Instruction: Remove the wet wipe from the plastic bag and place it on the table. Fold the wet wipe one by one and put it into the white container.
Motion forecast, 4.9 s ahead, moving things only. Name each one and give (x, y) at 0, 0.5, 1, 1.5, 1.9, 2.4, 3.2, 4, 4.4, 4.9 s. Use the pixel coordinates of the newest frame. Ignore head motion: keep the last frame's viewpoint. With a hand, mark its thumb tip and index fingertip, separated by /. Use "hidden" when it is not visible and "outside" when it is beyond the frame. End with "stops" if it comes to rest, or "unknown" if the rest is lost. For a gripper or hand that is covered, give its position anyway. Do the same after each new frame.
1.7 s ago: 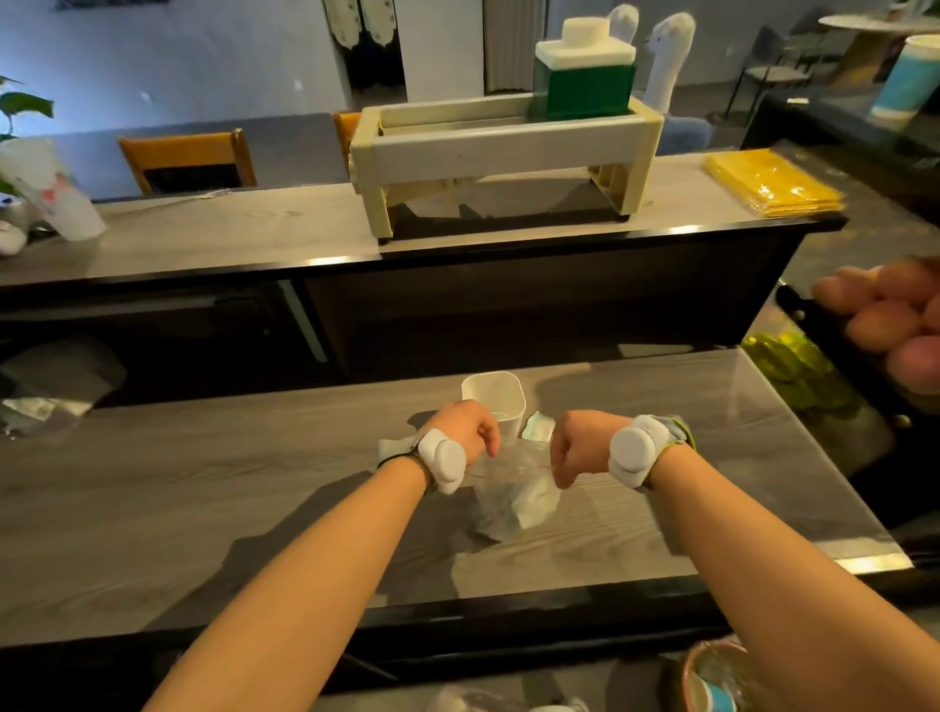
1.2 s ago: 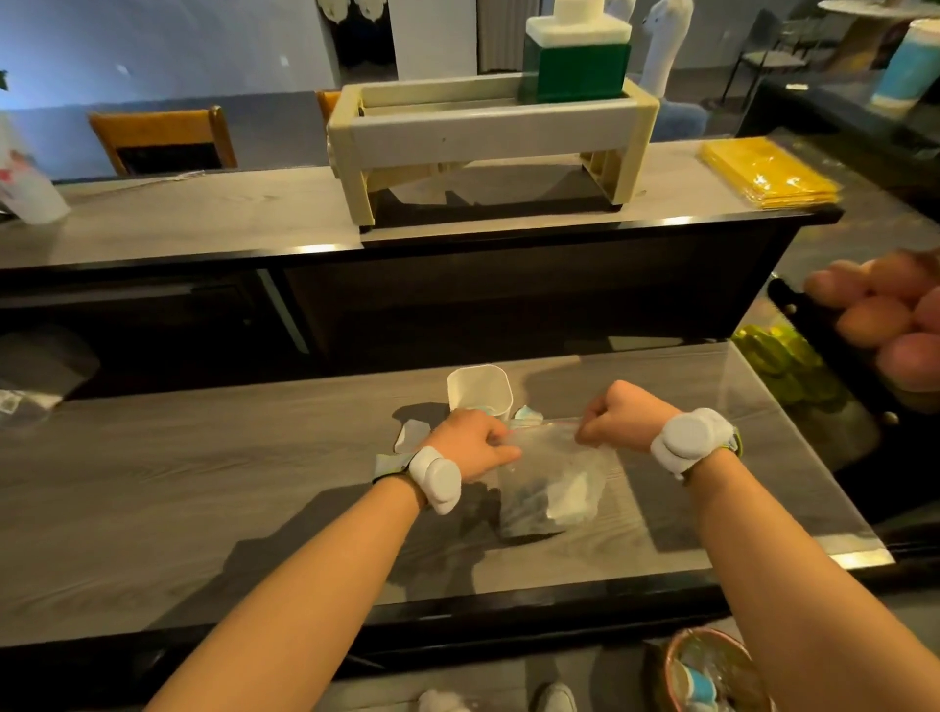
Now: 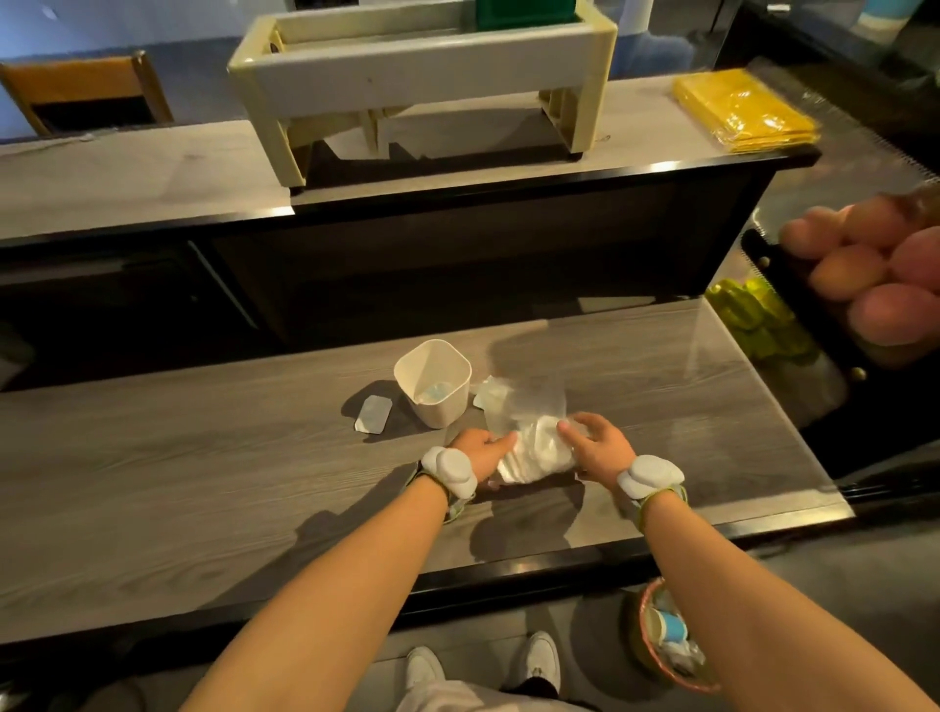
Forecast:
clear plastic zip bag: (529, 432) (527, 402) (513, 367) (558, 345) (627, 380) (671, 393) stops
white plastic container: (433, 382) (433, 382) (433, 382) (433, 382) (433, 382) (433, 382) (433, 382) (434, 378) (398, 385) (431, 377)
pile of white wet wipes: (535, 449) (521, 408) (505, 416) (486, 433) stops
small stack of white wet wipes: (435, 392) (435, 392) (435, 392) (435, 392) (435, 392) (435, 392) (435, 392) hidden hidden (394, 414)
left hand: (524, 437)/(502, 459) (502, 383)/(505, 370) (486, 300)/(495, 307) (536, 324)/(552, 312) (613, 390)/(605, 381) (635, 423)/(648, 417) (409, 373)/(410, 399) (383, 357)/(419, 377) (369, 377)/(409, 387) (383, 411)/(385, 400)
right hand: (557, 423)/(570, 418) (567, 377)/(562, 372) (572, 313)/(560, 305) (591, 349)/(604, 317) (665, 390)/(650, 378) (724, 409)/(704, 406) (489, 380)/(481, 381) (450, 339)/(447, 350) (395, 338)/(411, 323) (451, 345)/(450, 360)

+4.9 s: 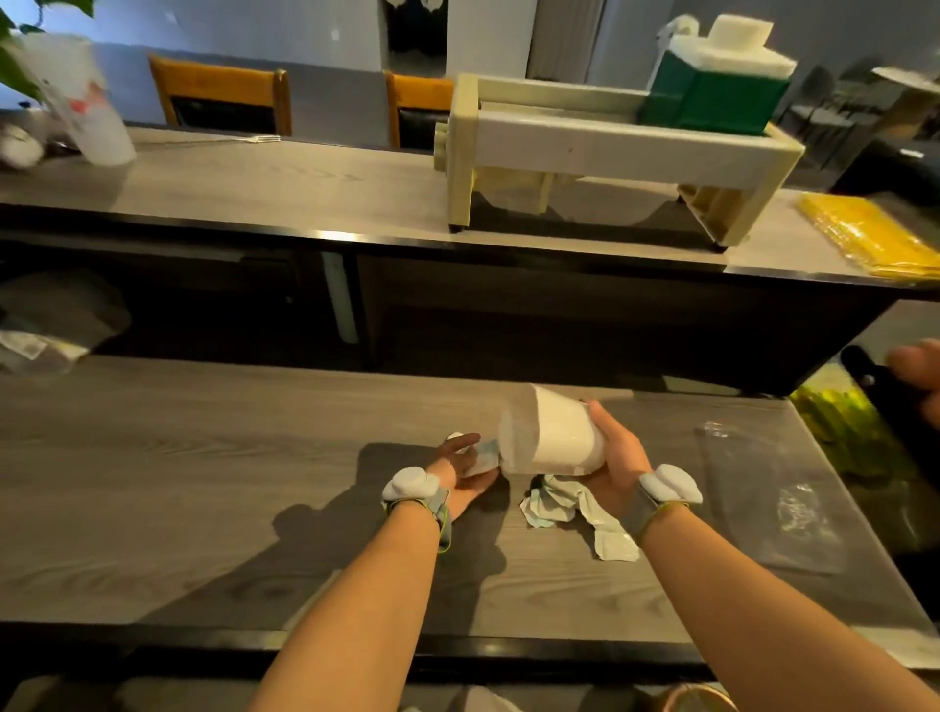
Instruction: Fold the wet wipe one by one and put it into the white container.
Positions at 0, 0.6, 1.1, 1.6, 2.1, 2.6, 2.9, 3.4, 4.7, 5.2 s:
white plastic container: (552, 432) (516, 420) (522, 466) (511, 442) (517, 438) (527, 440) (533, 450) (542, 460) stops
small white wet wipe: (453, 450) (453, 450) (453, 450) (453, 450) (448, 448) (442, 446) (451, 401) (521, 421) hidden hidden
small stack of white wet wipes: (483, 457) (471, 454) (461, 452) (431, 435) (427, 435) (423, 435) (430, 400) (493, 416) (548, 471) (565, 483)
left hand: (481, 453)/(486, 443) (507, 427)/(513, 429) (476, 443)/(474, 440) (436, 431)/(443, 427) (455, 444)/(468, 449) (440, 436)/(436, 442) (450, 403)/(440, 393) (517, 424)/(512, 416) (558, 449)/(558, 437) (572, 457)/(582, 458)
right hand: (582, 404)/(565, 417) (521, 378)/(529, 351) (556, 432)/(542, 451) (526, 435)/(527, 436) (534, 435)/(530, 436) (546, 424)/(550, 422) (528, 453)/(538, 434) (553, 416)/(542, 420) (616, 456)/(611, 470) (599, 473)/(606, 488)

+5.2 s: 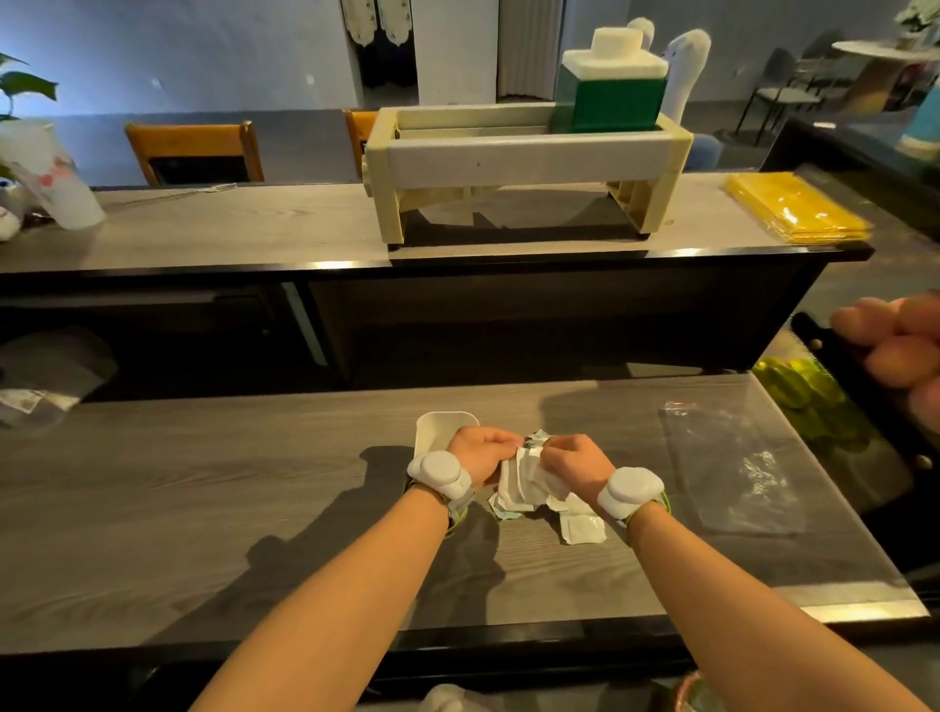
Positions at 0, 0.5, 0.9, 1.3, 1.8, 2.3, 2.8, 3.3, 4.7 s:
small stack of white wet wipes: (521, 473) (526, 477) (525, 508) (517, 505) (509, 512) (519, 478) (498, 510) (505, 510) (458, 402)
left hand: (520, 446)/(528, 445) (515, 468)/(509, 451) (530, 469)/(519, 493) (519, 499)/(518, 494) (512, 503)/(514, 499) (523, 462)/(528, 480) (498, 498)/(487, 492) (509, 495)/(504, 493) (440, 372)/(452, 364)
right hand: (546, 458)/(549, 470) (541, 470)/(534, 456) (525, 492)/(538, 515) (582, 502)/(603, 504) (591, 545)/(591, 545) (527, 495)/(535, 495) (555, 524)/(573, 499) (566, 496)/(561, 497) (446, 408)/(447, 417)

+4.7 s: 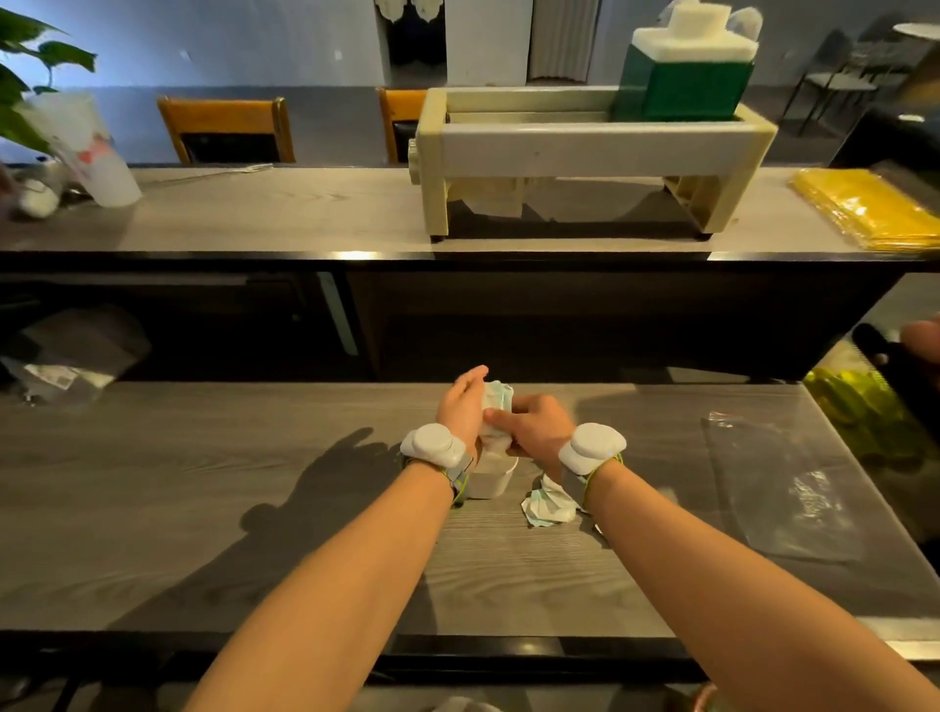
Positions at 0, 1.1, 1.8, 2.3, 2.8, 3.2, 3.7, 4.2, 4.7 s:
small stack of white wet wipes: (496, 405) hidden hidden (476, 455) stops
white and blue wet wipes: hidden hidden hidden hidden (617, 523) (624, 521) (598, 525) (562, 542) (511, 532)
left hand: (481, 374)/(494, 366) (455, 439)/(447, 439) (458, 426)/(454, 452) (451, 436)/(444, 452) (437, 431)/(439, 460) (483, 518)/(485, 524) (551, 492)/(557, 515) (539, 523)/(548, 531) (512, 533)/(512, 523)

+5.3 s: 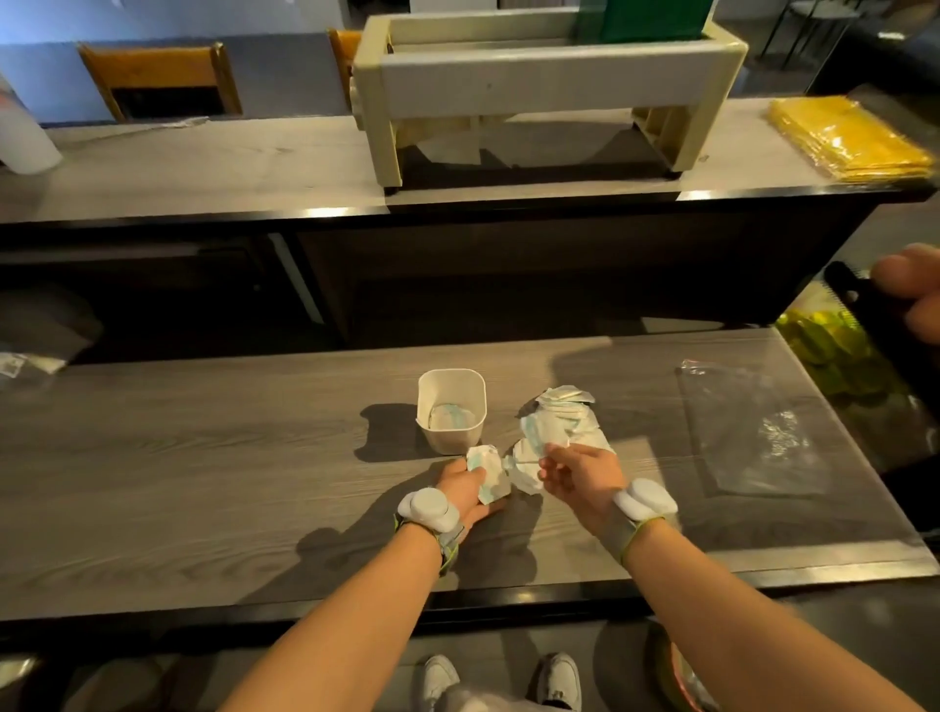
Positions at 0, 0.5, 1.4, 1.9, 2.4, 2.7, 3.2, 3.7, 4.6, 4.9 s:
white and blue wet wipes: (488, 473) (468, 479) (464, 490) (473, 475) (459, 399) (442, 398) (433, 406) (451, 414) stops
left hand: (489, 469)/(495, 454) (470, 479)/(472, 467) (464, 482)/(468, 475) (468, 460)/(479, 473) (425, 356)/(448, 387) (415, 393)/(412, 412) (422, 410)/(418, 418) (401, 442)/(410, 447) (485, 475)/(490, 491) (491, 466)/(495, 456)
right hand: (542, 453)/(543, 459) (531, 476)/(537, 440) (518, 473)/(524, 486) (479, 479)/(489, 477) (467, 392)/(467, 411) (450, 375)/(468, 386) (432, 386)/(461, 389) (513, 389)/(504, 396) (518, 484)/(518, 470) (520, 484)/(519, 467)

